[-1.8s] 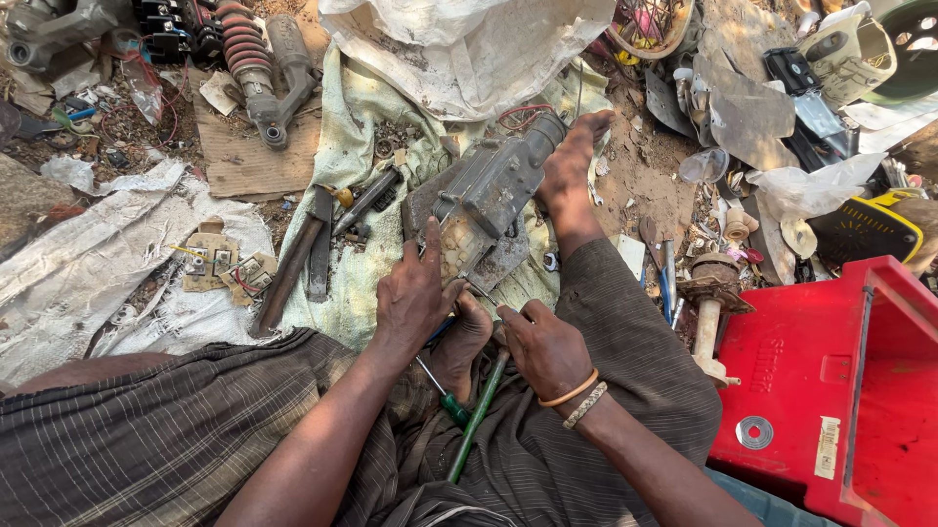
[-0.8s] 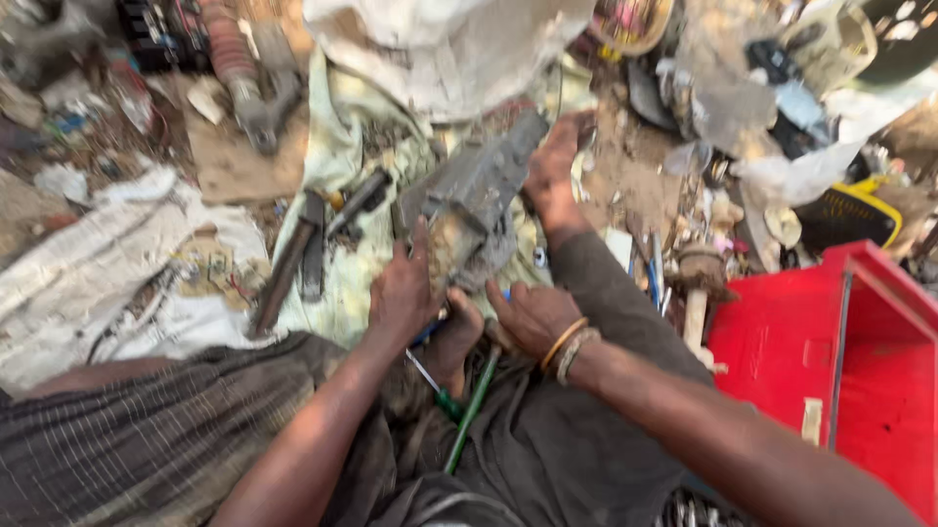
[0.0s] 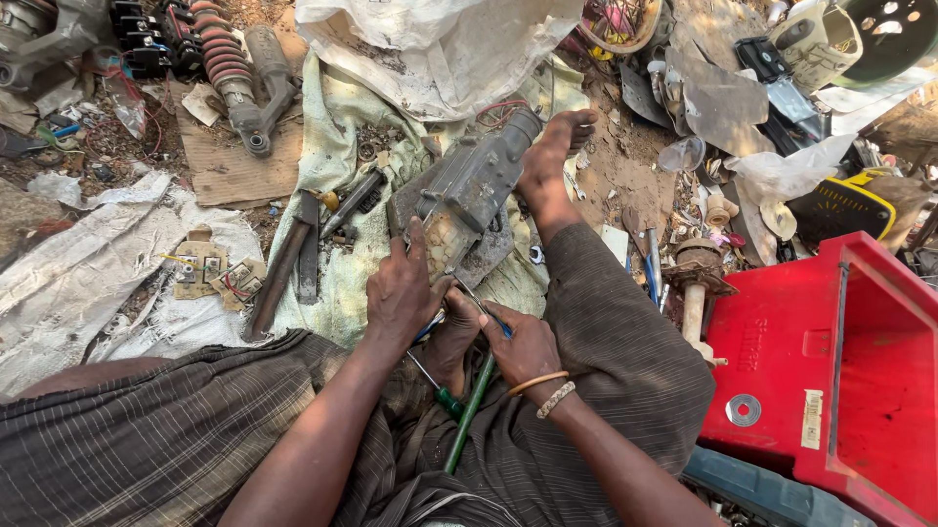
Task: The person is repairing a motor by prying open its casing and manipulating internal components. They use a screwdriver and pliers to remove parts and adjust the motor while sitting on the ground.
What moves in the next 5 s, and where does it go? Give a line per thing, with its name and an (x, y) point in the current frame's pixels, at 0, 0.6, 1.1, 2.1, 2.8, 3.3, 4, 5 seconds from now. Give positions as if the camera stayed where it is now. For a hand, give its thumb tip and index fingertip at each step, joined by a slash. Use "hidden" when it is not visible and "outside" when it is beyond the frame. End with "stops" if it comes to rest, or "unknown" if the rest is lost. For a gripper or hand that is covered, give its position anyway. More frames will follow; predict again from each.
gray metal casing with clear cover: (469, 192) (470, 185) (474, 180) (470, 189) (474, 192) (477, 199) (470, 180) (478, 164)
blue-handled screwdriver: (490, 315) (487, 300) (500, 284) (492, 304) (491, 306) (491, 303) (477, 290) (481, 272)
left hand: (454, 288)/(415, 226) (446, 288)/(415, 220) (443, 297)/(410, 231) (452, 283)/(414, 224) (453, 286)/(416, 224) (460, 287)/(422, 229) (450, 273)/(412, 211) (448, 271)/(412, 203)
right hand: (484, 320)/(491, 308) (486, 299)/(480, 289) (497, 333)/(482, 294) (488, 303)/(479, 306) (491, 307)/(482, 305) (494, 303)/(484, 295) (480, 297)/(474, 280) (488, 285)/(479, 276)

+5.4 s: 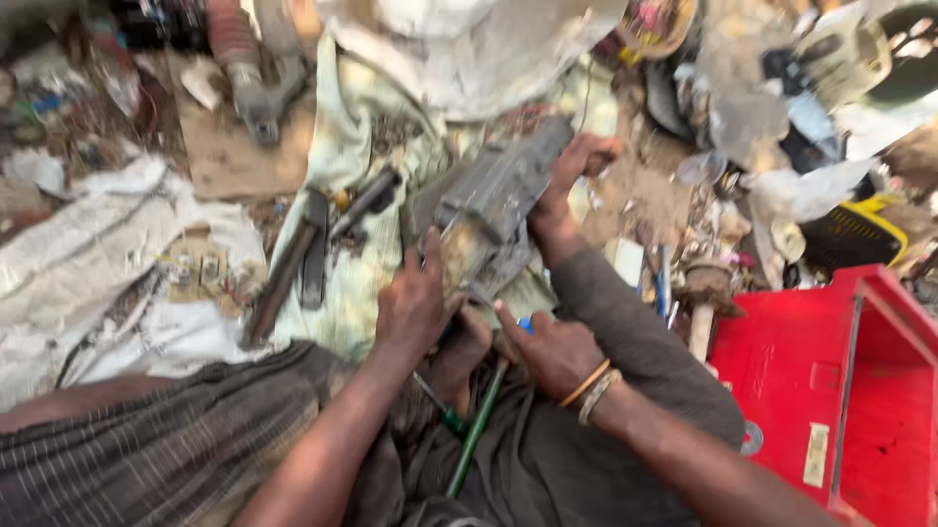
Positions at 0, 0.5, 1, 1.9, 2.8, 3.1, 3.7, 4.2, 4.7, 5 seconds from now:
gray metal casing with clear cover: (495, 196) (520, 238) (506, 223) (518, 216) (510, 215) (505, 217) (515, 216) (514, 216) (529, 210) (526, 201)
blue-handled screwdriver: (520, 322) (459, 461) (432, 468) (432, 468) (432, 468) (432, 468) (438, 466) (466, 472) (547, 361) (540, 362)
green-handled hammer: (482, 413) (482, 413) (496, 417) (515, 380) (486, 344) (524, 390) (507, 407) stops
left hand: (466, 296)/(433, 222) (462, 294)/(432, 258) (444, 320)/(422, 273) (454, 312)/(424, 296) (453, 317)/(424, 297) (444, 292)/(421, 282) (451, 301)/(417, 288) (464, 313)/(422, 279) (486, 317)/(490, 244) (485, 310)/(481, 236)
right hand: (520, 346)/(496, 299) (453, 467)/(462, 430) (492, 399)/(510, 388) (516, 391)/(523, 353) (488, 352)/(501, 317) (521, 403)/(526, 369) (412, 495)/(429, 460) (429, 508)/(449, 486) (539, 373)/(544, 354) (529, 369)/(531, 352)

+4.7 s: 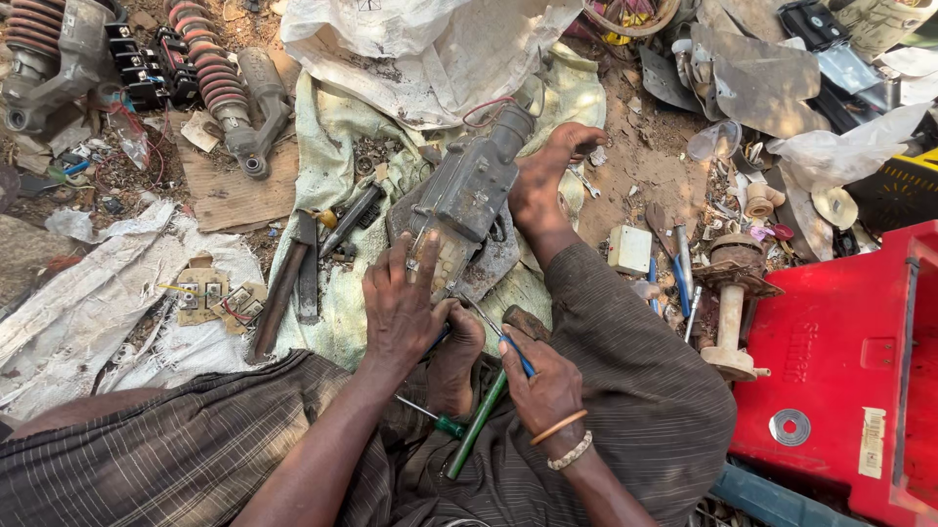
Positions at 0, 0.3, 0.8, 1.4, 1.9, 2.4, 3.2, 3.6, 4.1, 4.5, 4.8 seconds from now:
gray metal casing with clear cover: (467, 201) (467, 193) (462, 193) (467, 188) (476, 179) (467, 198) (468, 200) (471, 190) (453, 193) (454, 209) (449, 225)
blue-handled screwdriver: (503, 337) (493, 338) (490, 328) (493, 302) (513, 292) (503, 321) (500, 319) (498, 304) (499, 317) (513, 373) (496, 408)
left hand: (453, 307)/(429, 236) (452, 301)/(424, 231) (452, 299)/(423, 230) (431, 264)/(401, 255) (430, 279)/(417, 255) (450, 307)/(405, 245) (457, 308)/(418, 246) (438, 272)/(406, 264) (428, 286)/(396, 266) (426, 296)/(388, 281) (417, 302)/(385, 290)
right hand: (503, 350)/(511, 333) (490, 347)/(496, 333) (491, 333)/(496, 322) (495, 304)/(494, 297) (511, 326)/(489, 283) (502, 334)/(510, 320) (498, 333)/(504, 316) (500, 313)/(495, 304) (510, 357)/(474, 315) (510, 388)/(518, 356) (488, 429)/(504, 381)

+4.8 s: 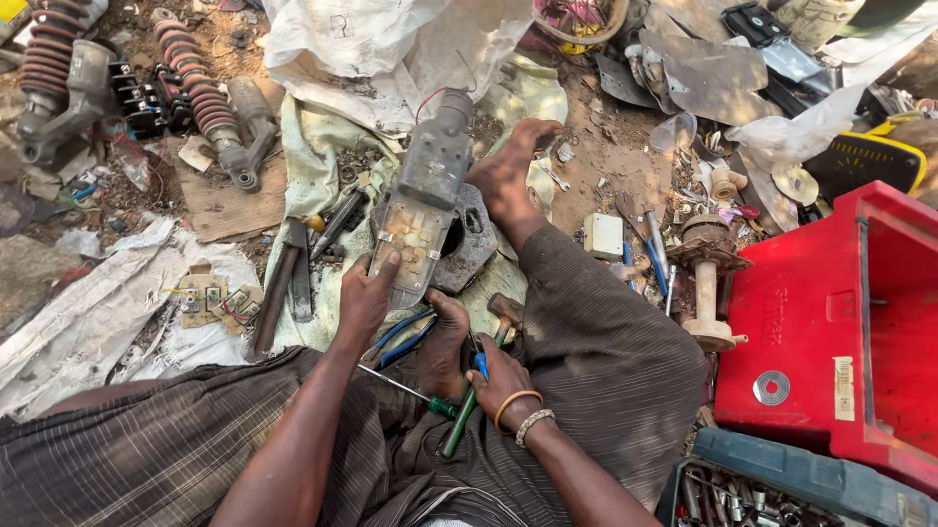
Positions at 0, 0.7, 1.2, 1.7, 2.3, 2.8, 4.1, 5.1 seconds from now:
gray metal casing with clear cover: (427, 190) (341, 213) (335, 217) (326, 208) (338, 204) (340, 195) (323, 225) (321, 227)
blue-handled screwdriver: (479, 356) (464, 310) (483, 335) (481, 333) (479, 331) (482, 330) (363, 356) (363, 356)
green-handled hammer: (476, 381) (476, 381) (476, 381) (476, 381) (476, 381) (476, 381) (498, 362) (441, 290)
left hand: (400, 256)/(373, 255) (397, 266)/(390, 271) (287, 221)/(293, 234) (290, 206)/(275, 226) (288, 203)/(262, 212) (315, 207)/(247, 209) (305, 214)/(229, 206) (298, 222)/(223, 210)
right hand: (472, 373)/(485, 331) (448, 289)/(456, 281) (423, 278)/(439, 255) (428, 259)/(446, 226) (441, 251)/(451, 217) (475, 347)/(489, 332) (488, 339)/(486, 346) (435, 302)/(438, 269)

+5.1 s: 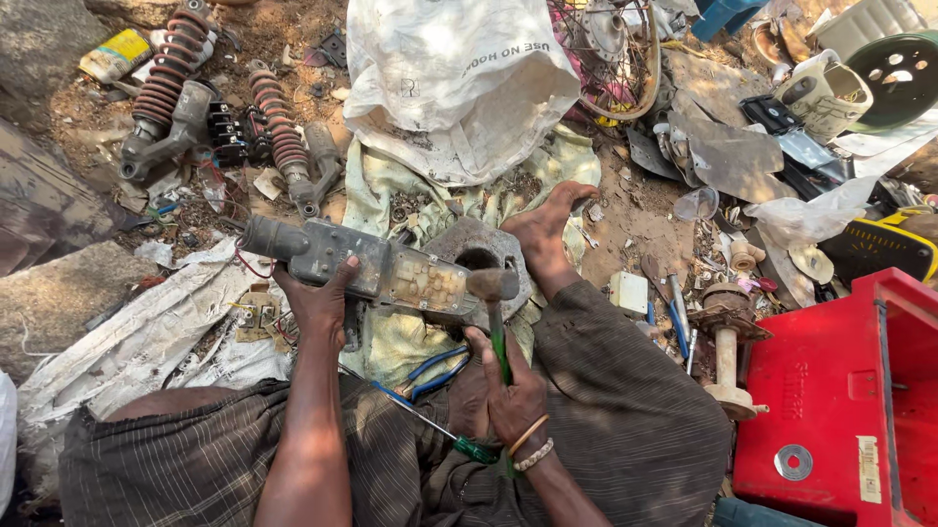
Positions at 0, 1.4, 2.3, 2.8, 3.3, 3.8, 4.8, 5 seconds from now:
gray metal casing with clear cover: (375, 272) (371, 272) (378, 249) (385, 261) (382, 263) (376, 266) (486, 208) (475, 195)
green-handled hammer: (498, 340) (491, 308) (535, 381) (523, 403) stops
green-handled screwdriver: (453, 439) (453, 439) (453, 439) (453, 439) (493, 422) (517, 396) (567, 318) (561, 322)
left hand: (357, 266)/(289, 251) (357, 263)/(286, 261) (368, 245)/(296, 240) (369, 255)/(304, 245) (345, 240)/(275, 252) (327, 235)/(290, 237) (511, 165)/(473, 138) (510, 147)/(460, 116)
right hand: (487, 351)/(489, 319) (485, 329)/(494, 300) (532, 382)/(538, 368) (458, 454)/(469, 420) (489, 401)/(485, 390) (509, 391)/(512, 373) (565, 326)/(566, 320) (558, 331)/(564, 316)

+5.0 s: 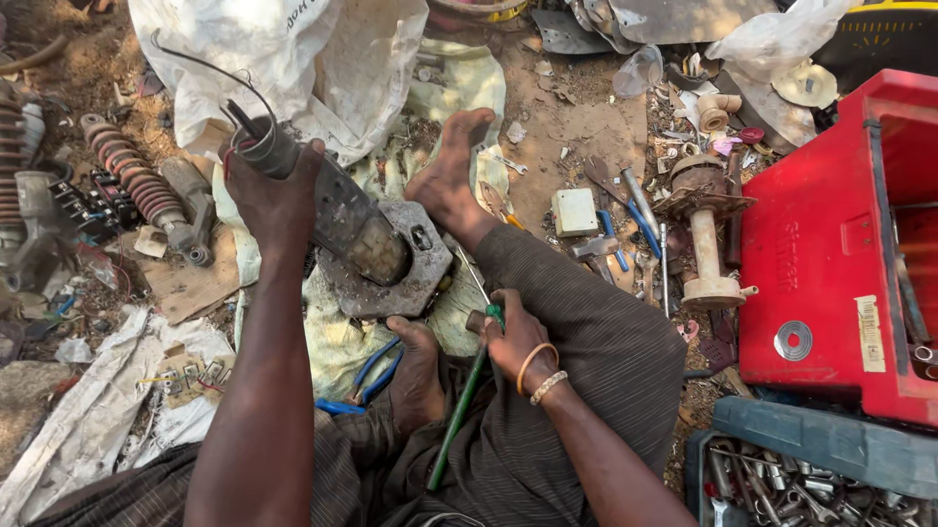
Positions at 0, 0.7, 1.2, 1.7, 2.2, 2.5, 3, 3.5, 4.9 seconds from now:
blue-handled screwdriver: (346, 408) (333, 415) (386, 350) (442, 271) (441, 269) (437, 270) (438, 271) (440, 269) (436, 257)
green-handled screwdriver: (488, 305) (478, 347) stops
left hand: (327, 144)/(257, 132) (312, 383)/(311, 389) (371, 342)/(377, 326) (301, 158)/(261, 174) (302, 154)/(271, 166) (301, 156)/(271, 164) (301, 155)/(269, 165) (309, 159)/(266, 166) (297, 149)/(248, 148)
right hand: (485, 316)/(496, 293) (708, 303)/(719, 292) (385, 359)/(390, 330) (436, 267)/(444, 265) (435, 268)/(443, 268) (432, 268)/(442, 269) (431, 269)/(441, 268) (439, 269)/(434, 278) (438, 256)/(432, 260)

